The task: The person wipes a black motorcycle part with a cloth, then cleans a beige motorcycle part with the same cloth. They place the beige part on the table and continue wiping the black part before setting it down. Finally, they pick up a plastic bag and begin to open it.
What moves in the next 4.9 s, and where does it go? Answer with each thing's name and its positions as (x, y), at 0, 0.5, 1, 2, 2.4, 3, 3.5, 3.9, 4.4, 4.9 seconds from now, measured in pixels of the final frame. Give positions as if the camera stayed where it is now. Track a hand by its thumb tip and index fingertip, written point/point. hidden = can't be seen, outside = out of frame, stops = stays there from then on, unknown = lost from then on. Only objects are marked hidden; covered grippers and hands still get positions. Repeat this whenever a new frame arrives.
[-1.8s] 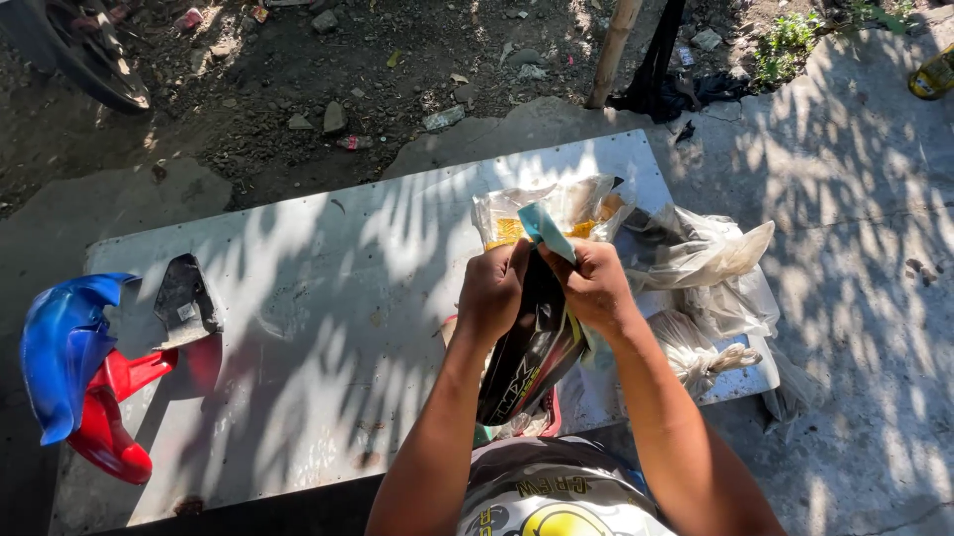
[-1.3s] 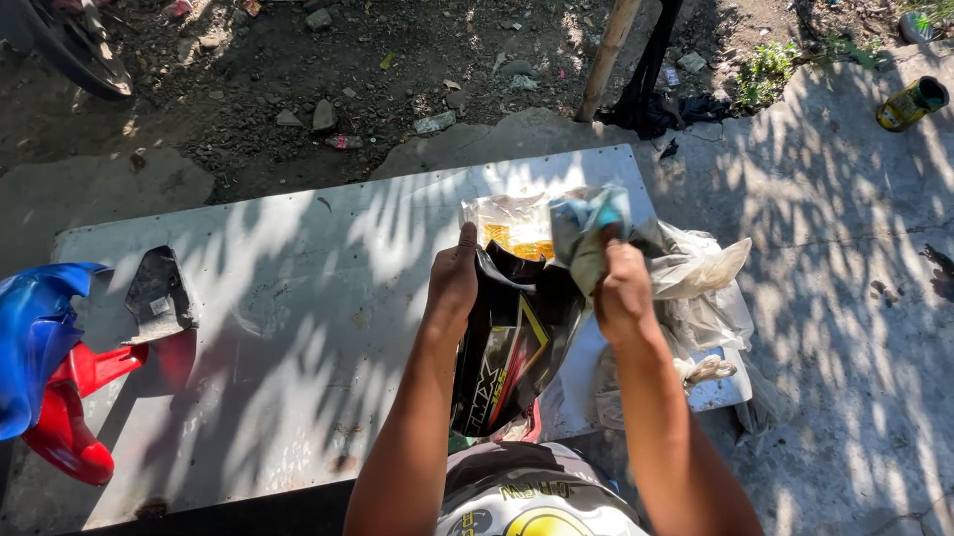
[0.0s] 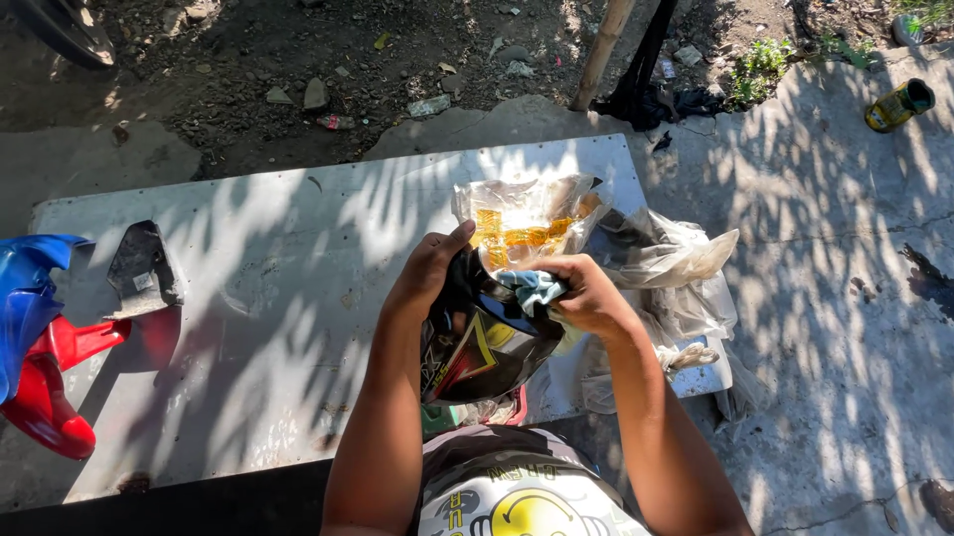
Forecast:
black motorcycle side cover with beige interior: (487, 335) (491, 315) (487, 291) (488, 282) (487, 289) (484, 298) (484, 300) (495, 288) (487, 272) (457, 250)
light blue cloth: (529, 289) (595, 237) (546, 229) (534, 209) (533, 230) (528, 218) (532, 215) (560, 242) (545, 216) (529, 222)
left hand: (474, 222)/(468, 266) (454, 206)/(451, 233) (413, 196)/(453, 228) (434, 197)/(461, 218) (436, 203)/(462, 227) (429, 201)/(453, 228) (426, 197)/(443, 222) (437, 197)/(454, 229) (441, 194)/(461, 228) (429, 206)/(455, 223)
right hand: (535, 301)/(512, 280) (605, 200)/(595, 240) (547, 245)/(532, 210) (532, 251)/(521, 213) (518, 250)/(517, 214) (521, 263)/(509, 227) (522, 257)/(516, 222) (578, 226)/(560, 210) (522, 274)/(508, 238) (486, 303)/(472, 241)

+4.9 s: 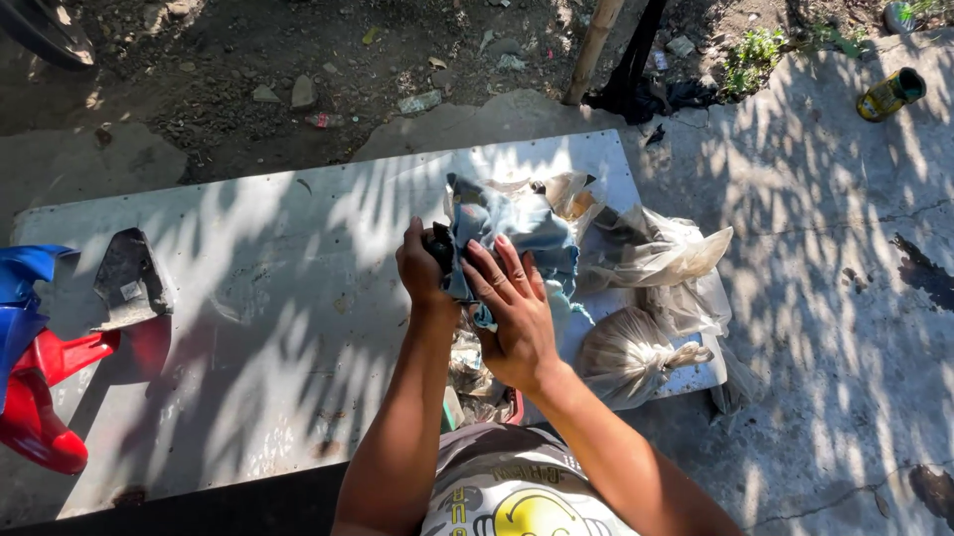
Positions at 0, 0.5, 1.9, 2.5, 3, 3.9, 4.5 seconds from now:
black motorcycle side cover with beige interior: (447, 261) (443, 257) (519, 325) (488, 304) (465, 288) (476, 252) (487, 303)
light blue cloth: (519, 235) (502, 261) (541, 257) (519, 255) (499, 255) (508, 267) (507, 285)
left hand: (418, 217)/(445, 233) (419, 216)/(443, 230) (518, 259)/(507, 310) (491, 234)/(491, 264) (478, 247)/(482, 259) (475, 250)/(484, 262) (471, 268)/(466, 294)
right hand: (477, 317)/(460, 257) (473, 301)/(493, 251) (547, 235)/(572, 278) (477, 275)/(478, 238) (484, 295)/(468, 271) (495, 302)/(479, 293) (511, 229)/(530, 262)

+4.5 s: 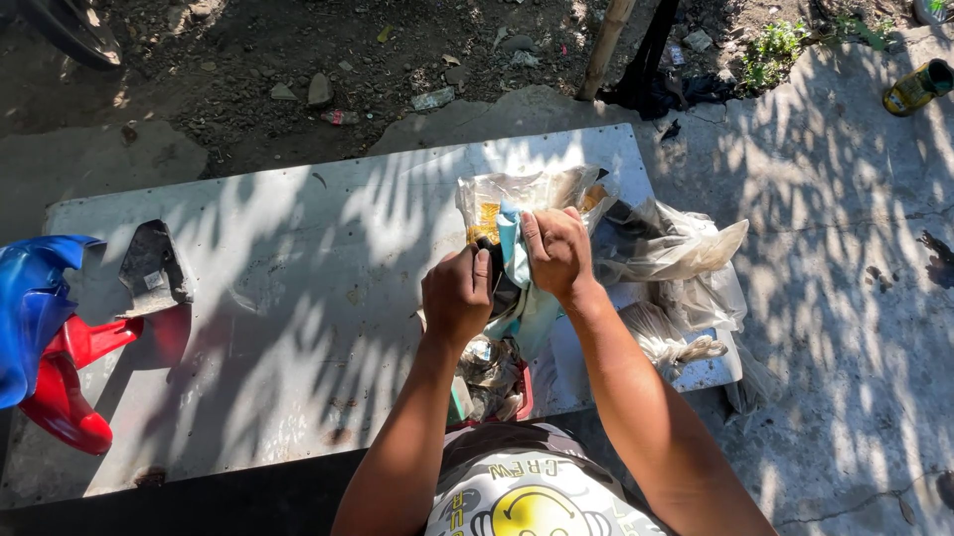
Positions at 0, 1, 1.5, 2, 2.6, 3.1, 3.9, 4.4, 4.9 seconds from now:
black motorcycle side cover with beige interior: (499, 286) (508, 277) (510, 272) (490, 282) (500, 273) (501, 275) (518, 272) (527, 265) (517, 264)
light blue cloth: (519, 268) (539, 237) (538, 246) (559, 222) (543, 215) (559, 211) (560, 222) (573, 214) (579, 205)
left hand: (483, 251)/(479, 277) (471, 229)/(473, 272) (453, 226)/(468, 273) (458, 223)/(484, 260) (462, 213)/(487, 256) (450, 223)/(474, 265) (455, 225)/(480, 269) (441, 220)/(461, 273) (432, 213)/(447, 268)
right hand: (523, 212)/(542, 246) (537, 213)/(533, 223) (555, 210)/(546, 210) (487, 265)/(476, 253) (510, 265)/(502, 256) (535, 234)/(526, 222) (565, 241)/(557, 199) (602, 209)/(587, 221) (600, 217)/(589, 239)

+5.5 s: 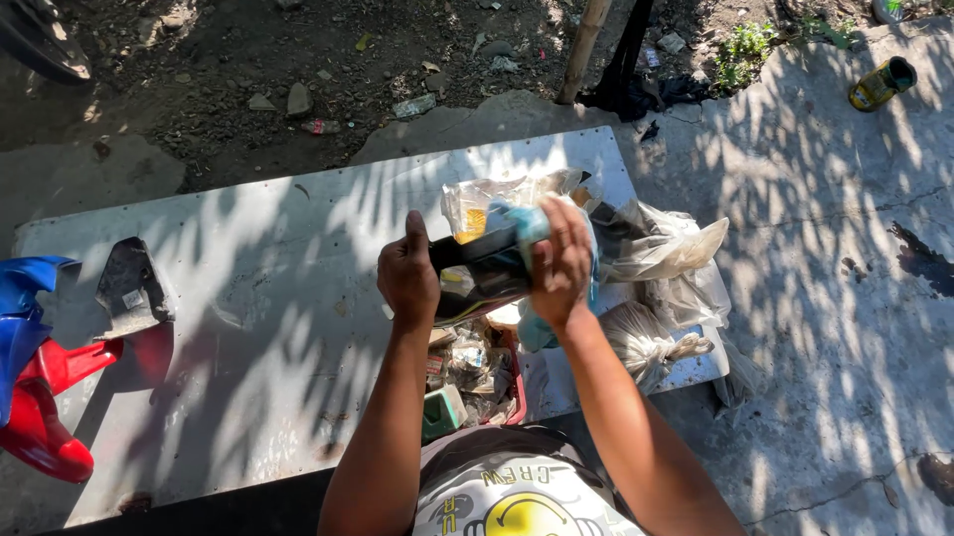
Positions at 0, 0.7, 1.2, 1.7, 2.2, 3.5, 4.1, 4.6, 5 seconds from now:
black motorcycle side cover with beige interior: (484, 272) hidden hidden (458, 292) (408, 251) (453, 293) (439, 282) (479, 288) (491, 329)
light blue cloth: (544, 241) (539, 225) (524, 242) (517, 236) (525, 228) (508, 242) (509, 238) (537, 263) (536, 289)
left hand: (413, 217)/(438, 266) (420, 222)/(445, 227) (400, 230)/(434, 251) (411, 230)/(430, 245) (402, 230)/(439, 253) (404, 243)/(422, 262) (390, 230)/(418, 248) (398, 238)/(421, 256) (490, 253)/(481, 278)
right hand: (532, 250)/(531, 198) (452, 291)/(449, 256) (477, 286)/(484, 265) (530, 237)/(548, 196) (468, 297)/(463, 244) (507, 254)/(528, 200) (486, 258)/(521, 204) (552, 203)/(561, 235) (524, 223)/(552, 253)

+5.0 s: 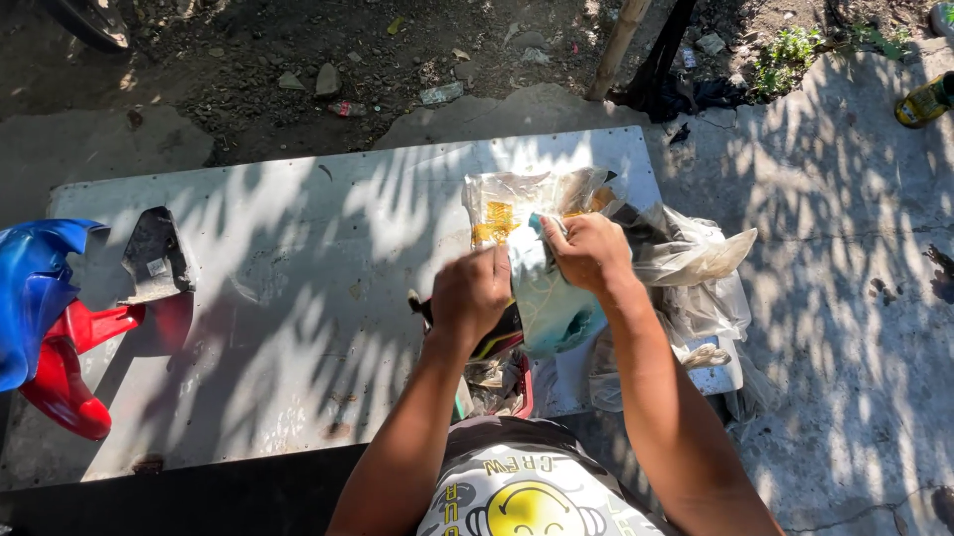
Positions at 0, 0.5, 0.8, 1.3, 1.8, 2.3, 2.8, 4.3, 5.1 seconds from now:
black motorcycle side cover with beige interior: (504, 328) (529, 296) (511, 278) (500, 333) hidden hidden hidden (495, 224) (485, 202)
light blue cloth: (552, 290) (580, 254) (556, 206) (543, 248) (543, 237) (541, 226) (548, 209) (543, 271) (529, 242)
left hand: (509, 252)/(497, 276) (508, 244)/(490, 293) (498, 238)/(495, 279) (504, 235)/(504, 281) (485, 241)/(493, 257) (517, 221)/(504, 275) (487, 205)/(496, 266) (427, 192)/(445, 244) (426, 197)/(453, 246)
right hand: (544, 223)/(570, 255) (609, 189)/(620, 234) (514, 255)/(508, 220) (562, 229)/(569, 201) (510, 290)/(508, 249) (518, 258)/(536, 208) (516, 247)/(526, 196) (563, 248)/(541, 259) (527, 240)/(570, 182)

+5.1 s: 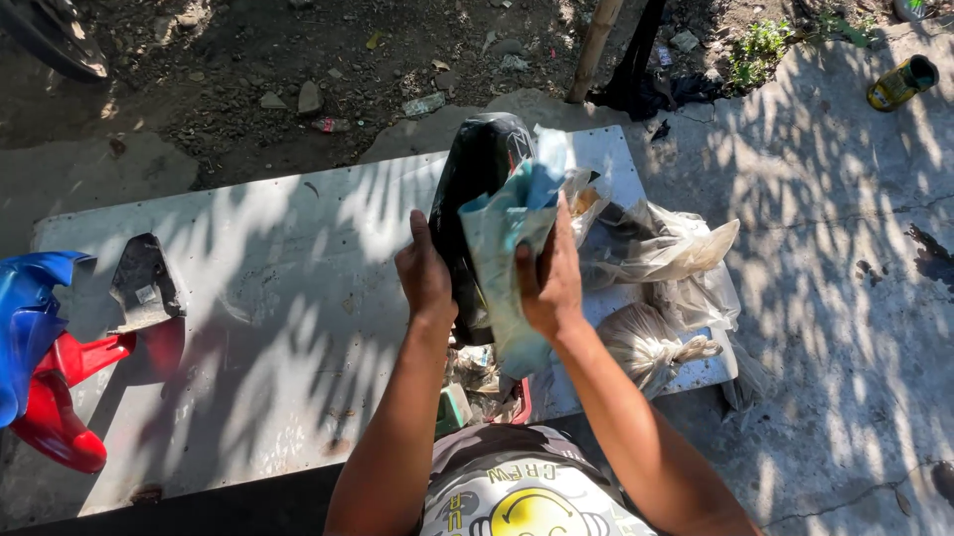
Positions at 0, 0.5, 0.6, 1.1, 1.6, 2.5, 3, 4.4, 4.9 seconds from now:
black motorcycle side cover with beige interior: (470, 208) (501, 294) (497, 294) (495, 264) (475, 230) (486, 267) (499, 269) (489, 247) (611, 247)
light blue cloth: (514, 246) (552, 218) (558, 226) (558, 276) (534, 290) (514, 290) (609, 213) (573, 226) (558, 232)
left hand: (411, 206)/(441, 253) (485, 234)/(471, 294) (470, 232)/(451, 293) (406, 214)/(429, 260) (523, 256)/(444, 185) (440, 239)/(441, 234) (428, 262)/(450, 244) (445, 243)/(434, 244) (477, 250)/(464, 248)
right hand: (512, 244)/(552, 185) (575, 201)/(570, 215) (588, 204)/(580, 236) (547, 255)/(524, 254) (537, 264)/(525, 305) (515, 237)/(515, 258) (642, 138)/(645, 135) (536, 245)/(528, 221) (512, 258)/(494, 236)

